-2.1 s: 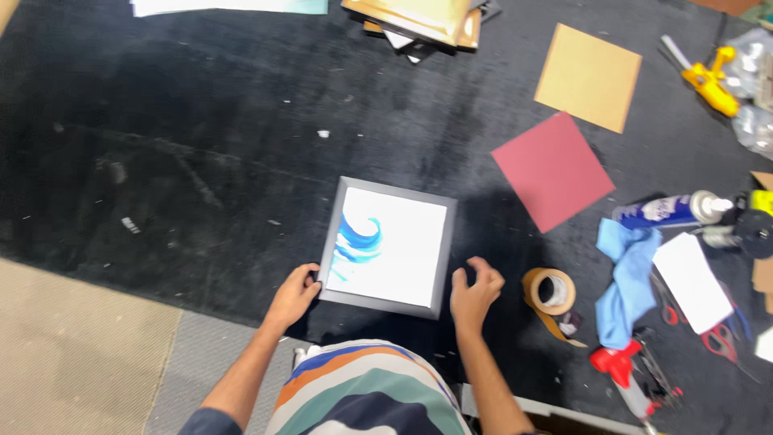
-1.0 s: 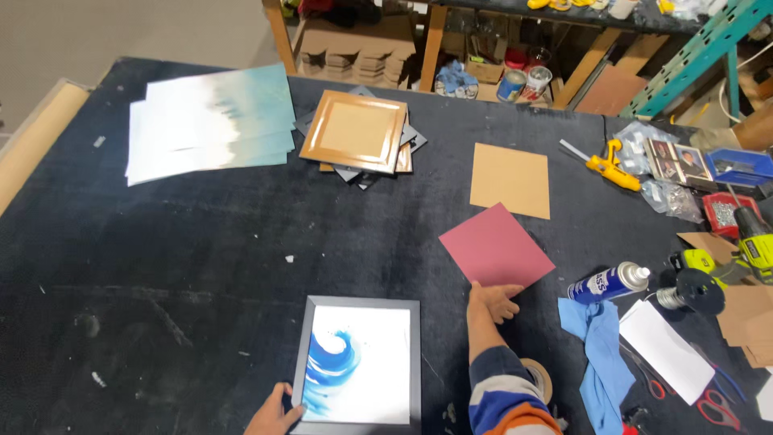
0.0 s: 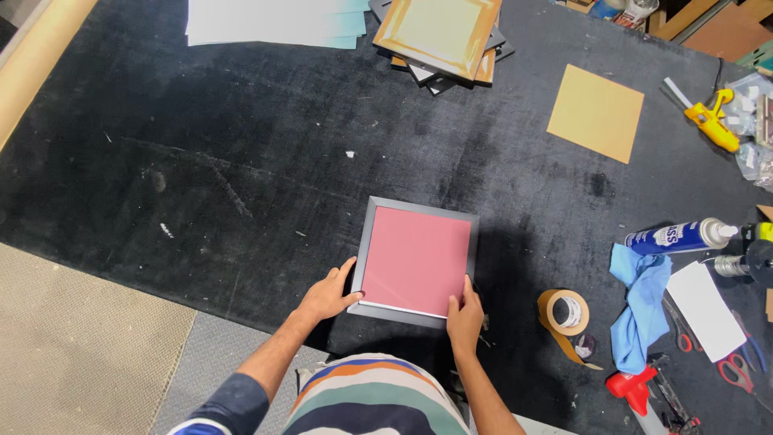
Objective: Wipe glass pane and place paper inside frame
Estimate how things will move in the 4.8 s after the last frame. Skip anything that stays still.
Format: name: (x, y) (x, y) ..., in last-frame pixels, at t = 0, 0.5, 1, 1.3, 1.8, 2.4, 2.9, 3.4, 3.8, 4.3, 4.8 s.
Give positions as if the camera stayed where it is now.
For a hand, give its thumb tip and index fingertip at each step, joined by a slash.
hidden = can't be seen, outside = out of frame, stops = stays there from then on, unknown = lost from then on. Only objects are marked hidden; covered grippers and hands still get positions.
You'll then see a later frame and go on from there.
gray square picture frame: (414, 262) (415, 259) (396, 268) (401, 268) (407, 259) (413, 261) (412, 264) (421, 291) (428, 297) (428, 294) (424, 292)
dark red square sheet: (417, 261) (401, 257) (401, 257) (401, 257) (401, 257) hidden hidden hidden hidden hidden hidden
tan square backing board: (595, 112) (595, 112) (595, 112) (592, 109) (437, 252) (415, 262) (414, 266) (423, 290) (431, 298) (431, 296) (424, 293)
red pneumatic nailer with yellow hose: (646, 398) (646, 398) (646, 398) (646, 398) (646, 398) (646, 398) (646, 398) (646, 398) (626, 383) (664, 397) (529, 331)
left hand: (361, 295)/(353, 260) (362, 290)/(355, 250) (362, 268)/(355, 233) (359, 275)/(350, 244) (359, 275)/(350, 245) (364, 298)/(363, 258) (367, 303)/(373, 267) (376, 326)/(380, 287) (427, 347)/(429, 306) (435, 341)/(430, 302) (382, 303)/(369, 264)
right hand: (453, 300)/(466, 276) (515, 219)/(520, 215) (587, 144)/(636, 146) (605, 157)/(606, 158) (470, 297)/(480, 280) (447, 307)/(459, 279) (449, 317)/(459, 290) (544, 380)/(547, 376) (634, 380)/(615, 376) (673, 396)/(670, 390) (506, 339)/(509, 318)

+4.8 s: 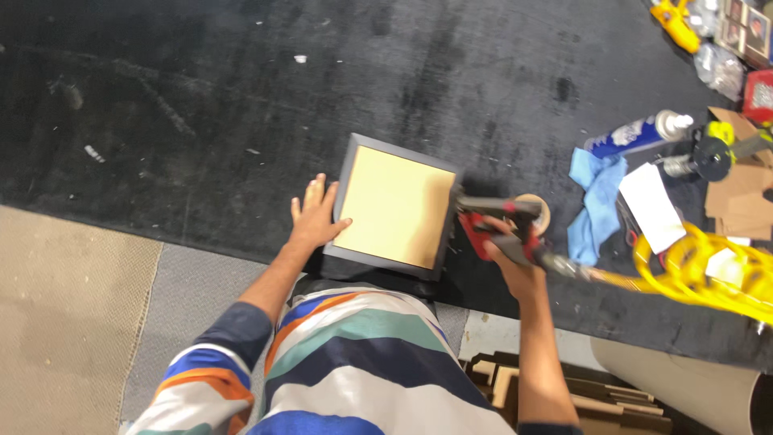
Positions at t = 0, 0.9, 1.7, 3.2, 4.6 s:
red pneumatic nailer with yellow hose: (498, 230) (389, 141) (380, 185) (453, 217) (389, 144)
left hand: (351, 220)/(335, 182) (351, 218)/(339, 180) (341, 221)/(341, 182) (344, 234)/(354, 213) (345, 202)/(348, 174)
right hand: (476, 241)/(479, 221) (391, 158)/(398, 147) (396, 205)/(401, 194) (449, 237)/(448, 210) (397, 172)/(394, 153)

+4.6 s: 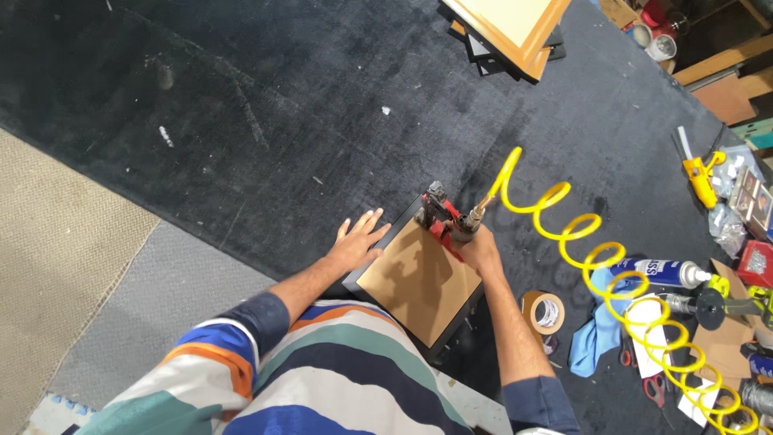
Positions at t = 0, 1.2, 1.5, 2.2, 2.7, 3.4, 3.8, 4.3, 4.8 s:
red pneumatic nailer with yellow hose: (447, 220) (386, 288) (428, 312) (470, 270) (450, 214) (413, 249) (381, 271) (388, 289) (469, 294)
left hand: (380, 252)/(389, 227) (366, 238)/(386, 224) (352, 271)/(389, 250) (400, 261)/(397, 254) (388, 246)/(393, 215) (377, 237)/(392, 216) (374, 236)/(390, 216) (376, 231)/(388, 230) (355, 265)/(380, 249)
right hand: (447, 247)/(446, 227) (386, 314)/(396, 301) (413, 320)/(426, 309) (453, 284)/(471, 270) (450, 234)/(453, 217) (417, 272)/(426, 266) (374, 294)/(393, 290) (389, 315)/(386, 296) (456, 306)/(468, 290)

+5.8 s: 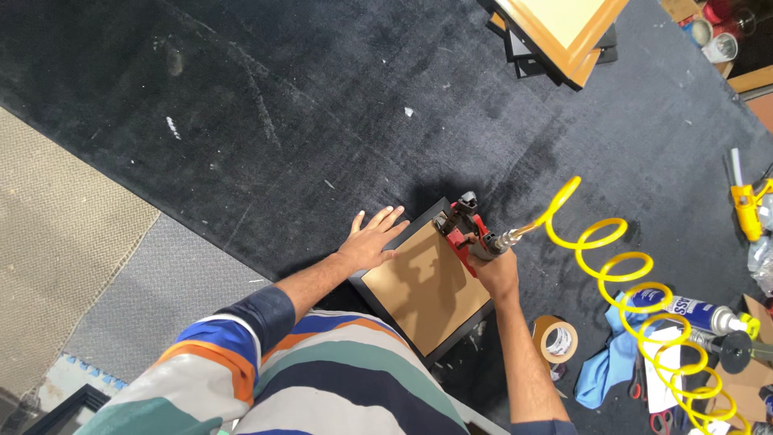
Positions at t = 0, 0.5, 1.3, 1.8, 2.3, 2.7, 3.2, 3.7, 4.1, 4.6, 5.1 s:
gray square picture frame: (428, 282) (427, 280) (424, 273) (428, 280) (433, 260) (445, 265) (438, 263) (423, 238) (431, 236) (422, 251) (422, 251)
tan square backing board: (428, 284) (427, 282) (425, 273) (428, 281) (432, 259) (444, 264) (437, 262) (422, 237) (431, 234) (422, 249) (422, 249)
red pneumatic nailer with yellow hose: (469, 232) (416, 270) (379, 296) (495, 424) outside (597, 434) stops
roll of brown tape: (556, 340) (556, 340) (556, 340) (556, 340) (556, 340) (556, 340) (556, 340) (563, 343) (464, 330) (425, 332) (396, 342)
left hand: (396, 254)/(408, 224) (386, 243)/(404, 224) (384, 237)/(403, 219) (387, 291)/(404, 258) (412, 327)/(439, 298) (434, 339)/(475, 323) (451, 344)/(479, 331) (427, 325)/(452, 311) (422, 317)/(452, 302) (428, 300)/(436, 326) (390, 307)/(390, 311)
right hand: (471, 254)/(472, 238) (422, 288)/(431, 282) (387, 317)/(397, 307) (468, 409)/(485, 392) (569, 419)/(574, 421) (558, 418)/(540, 421) (541, 342)/(515, 334) (545, 344)/(542, 357) (472, 336)/(476, 330) (418, 343)/(435, 328) (393, 357)/(413, 353)

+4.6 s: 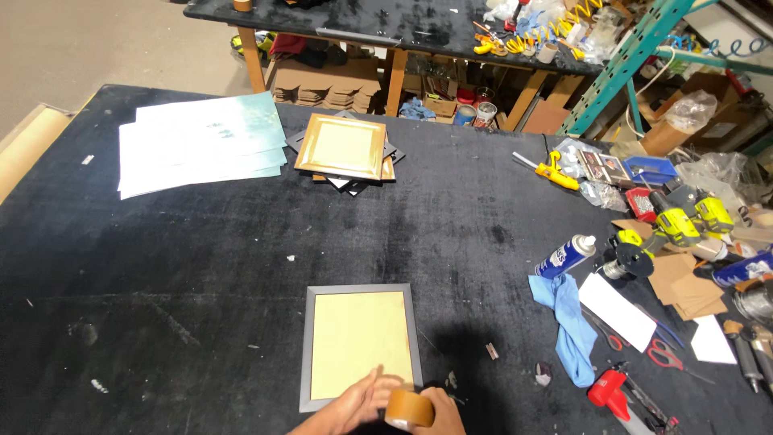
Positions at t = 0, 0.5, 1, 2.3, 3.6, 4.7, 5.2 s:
roll of brown tape: (409, 410) (375, 426) (379, 428) (480, 376) (476, 377) stops
left hand: (378, 370)/(402, 390) (356, 401)/(358, 404) (347, 416)/(347, 405) (312, 392)/(310, 372) (359, 401)/(372, 371) (314, 434)/(325, 391) (349, 418)/(359, 385)
right hand: (412, 426)/(419, 402) outside/(397, 428) outside/(396, 428) (455, 387)/(466, 374) (450, 388)/(461, 378) (505, 342)/(503, 341) (498, 352)/(503, 351)

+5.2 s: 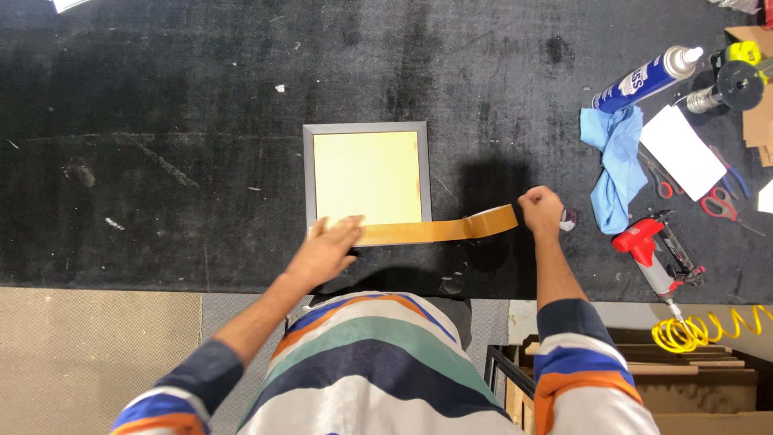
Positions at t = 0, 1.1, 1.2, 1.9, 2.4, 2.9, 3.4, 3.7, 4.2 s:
gray square picture frame: (367, 184) (367, 184) (367, 184) (367, 184) (367, 184) (367, 184) (365, 184) (371, 172) (375, 159)
tan square backing board: (367, 181) (367, 181) (367, 181) (367, 181) (367, 181) (367, 181) (365, 181) (373, 170) (377, 159)
roll of brown tape: (493, 221) (493, 221) (493, 221) (493, 221) (493, 221) (479, 233) (512, 215) (493, 233) (420, 269)
small razor blade: (522, 201) (425, 225) (425, 224) (428, 250) (467, 253) (515, 257) stops
left hand: (355, 260)/(364, 231) (394, 267)/(413, 233) (393, 268)/(413, 234) (392, 265)/(416, 230) (396, 250)/(417, 225) (403, 241)/(419, 223) (438, 231)/(421, 187) (401, 258)/(419, 208) (375, 222)/(385, 206)
right hand: (522, 197)/(528, 196) (424, 227)/(425, 219) (424, 227)/(424, 218) (433, 257)/(431, 249) (503, 199)/(513, 188) (457, 245)/(451, 226) (509, 207)/(513, 170) (487, 230)/(498, 190) (422, 259)/(406, 239)

